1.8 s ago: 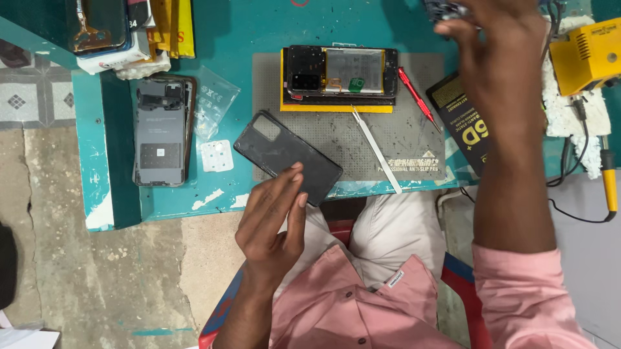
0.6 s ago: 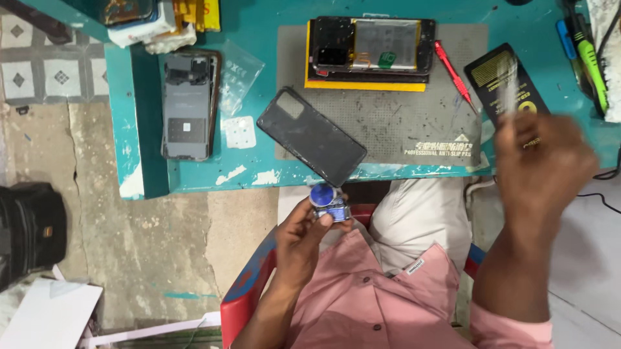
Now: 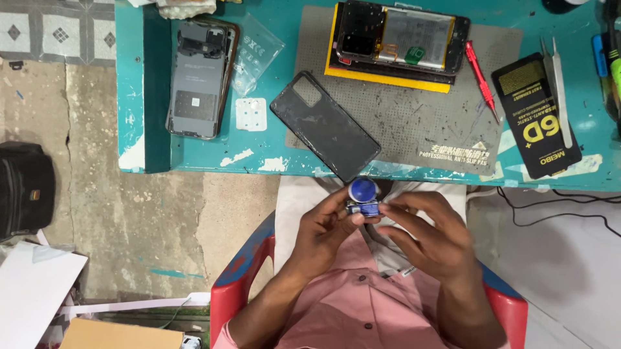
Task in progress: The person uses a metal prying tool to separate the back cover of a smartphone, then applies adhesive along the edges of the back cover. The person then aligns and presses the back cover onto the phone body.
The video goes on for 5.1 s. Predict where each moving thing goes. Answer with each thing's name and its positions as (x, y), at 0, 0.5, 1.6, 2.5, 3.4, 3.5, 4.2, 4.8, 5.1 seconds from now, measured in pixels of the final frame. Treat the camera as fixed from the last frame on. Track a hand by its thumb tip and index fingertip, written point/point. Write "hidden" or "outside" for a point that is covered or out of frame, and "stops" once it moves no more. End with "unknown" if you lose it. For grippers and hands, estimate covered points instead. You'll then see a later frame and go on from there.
glue tube with blue nozzle: (365, 202) (356, 210) (354, 216) (380, 218) (398, 216) (400, 214) (396, 208) (391, 217) (427, 160)
small blue glue cap: (362, 189) (355, 199) (351, 204) (345, 211) (367, 222) (370, 220) (364, 213) (333, 197) (317, 189)
left hand: (358, 218)/(361, 184) (355, 225)/(355, 181) (343, 222)/(351, 208) (367, 230)/(365, 216) (362, 227)/(368, 210) (363, 227)/(367, 211) (362, 226)/(362, 204) (353, 222)/(351, 222) (322, 190)/(316, 183)
right hand: (383, 223)/(391, 201) (366, 226)/(375, 214) (356, 231)/(367, 215) (383, 219)/(389, 210) (398, 217)/(397, 209) (400, 216)/(397, 206) (393, 213)/(392, 196) (390, 216)/(390, 201) (418, 156)/(424, 148)

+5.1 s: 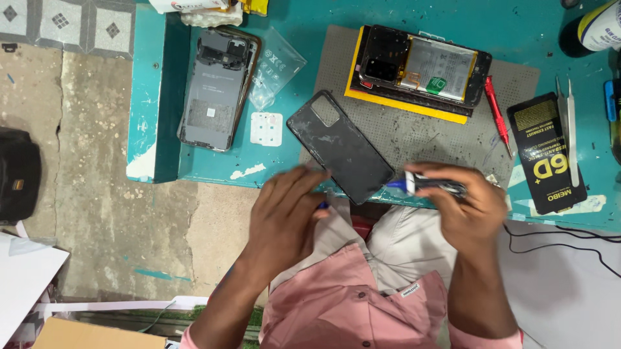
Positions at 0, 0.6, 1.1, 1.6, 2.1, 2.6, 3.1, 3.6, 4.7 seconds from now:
black phone back cover: (341, 146) (340, 175) (345, 174) stops
glue tube with blue nozzle: (433, 185) (426, 157) (399, 119) (398, 120) (396, 121) (395, 120) (396, 123) (398, 125) (397, 134)
small blue glue cap: (322, 206) (354, 201) hidden hidden hidden hidden hidden hidden hidden
left hand: (327, 208)/(320, 199) (358, 210)/(342, 198) (375, 197)/(361, 183) (379, 196)/(365, 182) (382, 196)/(367, 180) (383, 195)/(367, 181) (384, 194)/(367, 181) (384, 193)/(365, 183) (373, 177)/(351, 171)
right hand: (424, 180)/(431, 173) (417, 159)/(429, 147) (404, 116)/(398, 104) (415, 120)/(399, 108) (419, 122)/(398, 110) (421, 123)/(397, 114) (422, 124)/(398, 116) (426, 127)/(400, 118) (426, 137)/(399, 127)

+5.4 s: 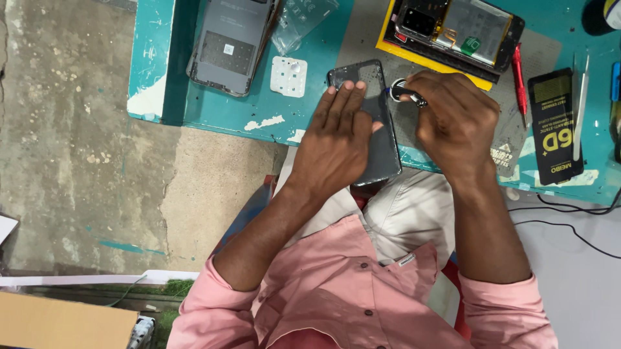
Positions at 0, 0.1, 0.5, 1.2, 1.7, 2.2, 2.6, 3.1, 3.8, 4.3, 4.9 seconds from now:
black phone back cover: (364, 124) (363, 117) (366, 114) (366, 114) (365, 113) (365, 113) (364, 113) stops
glue tube with blue nozzle: (408, 93) (407, 91) (405, 81) (407, 88) (410, 95) (413, 105) (414, 113) (416, 125) (420, 141) (420, 153) (422, 166)
right hand: (434, 97)/(413, 87) (434, 97)/(413, 84) (433, 83)/(410, 68) (434, 91)/(412, 81) (436, 98)/(413, 88) (438, 106)/(417, 98) (441, 118)/(420, 106) (443, 128)/(421, 115) (449, 147)/(427, 133) (450, 151)/(427, 143) (450, 158)/(428, 155)

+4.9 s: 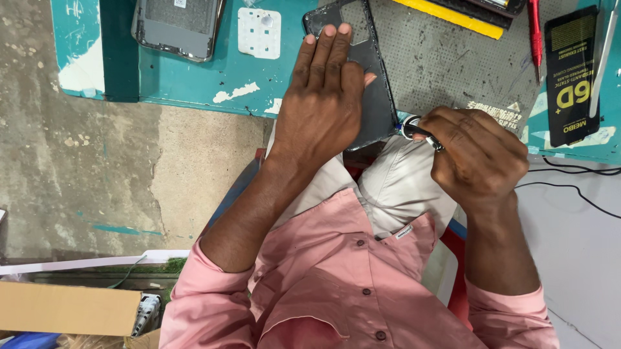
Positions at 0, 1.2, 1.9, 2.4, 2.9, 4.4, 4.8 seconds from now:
black phone back cover: (351, 72) (355, 70) (357, 69) (357, 67) (350, 76) (333, 79) (339, 77)
glue tube with blue nozzle: (420, 132) (397, 148) (383, 152) (433, 144) (441, 167) (398, 20) (403, 13)
left hand: (372, 77)/(345, 80) (380, 74)/(350, 73) (385, 71)/(356, 75) (385, 70)/(356, 74) (358, 69)/(328, 61) (358, 90)/(336, 89) (366, 87)/(342, 88)
right hand: (451, 121)/(427, 119) (422, 142)/(405, 131) (406, 144)/(391, 137) (445, 132)/(440, 127) (447, 171)/(445, 158) (412, 15)/outside (419, 9)/outside

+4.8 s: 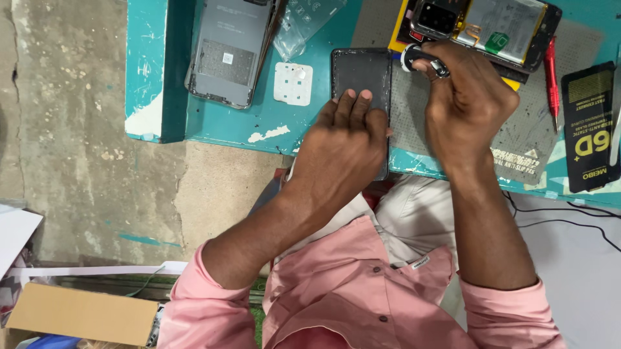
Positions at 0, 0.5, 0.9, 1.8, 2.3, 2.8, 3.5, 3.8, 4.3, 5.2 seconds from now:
black phone back cover: (361, 115) (363, 112) (360, 110) (356, 107) (355, 106) (354, 105) (353, 105) (353, 105) (356, 105) (358, 103)
glue tube with blue nozzle: (424, 61) (422, 55) (416, 58) (410, 73) (409, 82) (407, 90) (404, 104) (403, 113) (406, 125) (408, 144)
left hand: (386, 126)/(363, 126) (388, 125)/(367, 122) (385, 121)/(363, 116) (382, 120)/(360, 113) (380, 119)/(358, 112) (380, 118)/(358, 111) (377, 118)/(356, 112) (376, 116)/(357, 103) (377, 108)/(352, 110) (384, 107)/(357, 107)
right hand: (439, 58)/(428, 41) (429, 43)/(422, 32) (444, 40)/(408, 22) (438, 62)/(409, 47) (435, 72)/(405, 59) (434, 77)/(404, 67) (433, 101)/(405, 88) (432, 114)/(407, 99) (436, 126)/(413, 114) (440, 144)/(416, 133)

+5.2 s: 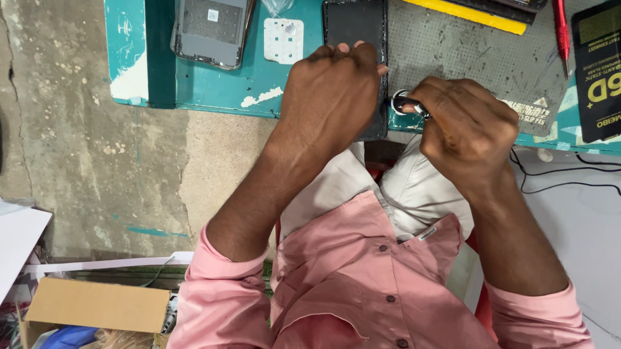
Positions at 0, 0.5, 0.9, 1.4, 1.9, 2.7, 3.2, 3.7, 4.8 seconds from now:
black phone back cover: (355, 68) (356, 65) (357, 65) (358, 64) (359, 64) (364, 60) (367, 55) (372, 57) (354, 65)
glue tube with blue nozzle: (409, 104) (412, 121) (413, 130) (414, 139) (407, 141) (395, 139) (383, 139) (371, 139) (554, 124)
left hand: (382, 70)/(354, 72) (383, 68)/(355, 69) (385, 66)/(357, 66) (387, 65)/(358, 64) (391, 61)/(361, 65) (381, 59)/(370, 66) (387, 51)/(378, 53) (393, 32)/(385, 39) (409, 118)/(420, 89)
right hand: (443, 102)/(417, 90) (441, 112)/(417, 103) (442, 123)/(418, 115) (445, 131)/(418, 124) (440, 136)/(413, 126) (429, 128)/(401, 123) (417, 129)/(388, 122) (401, 133)/(373, 122) (556, 127)/(555, 113)

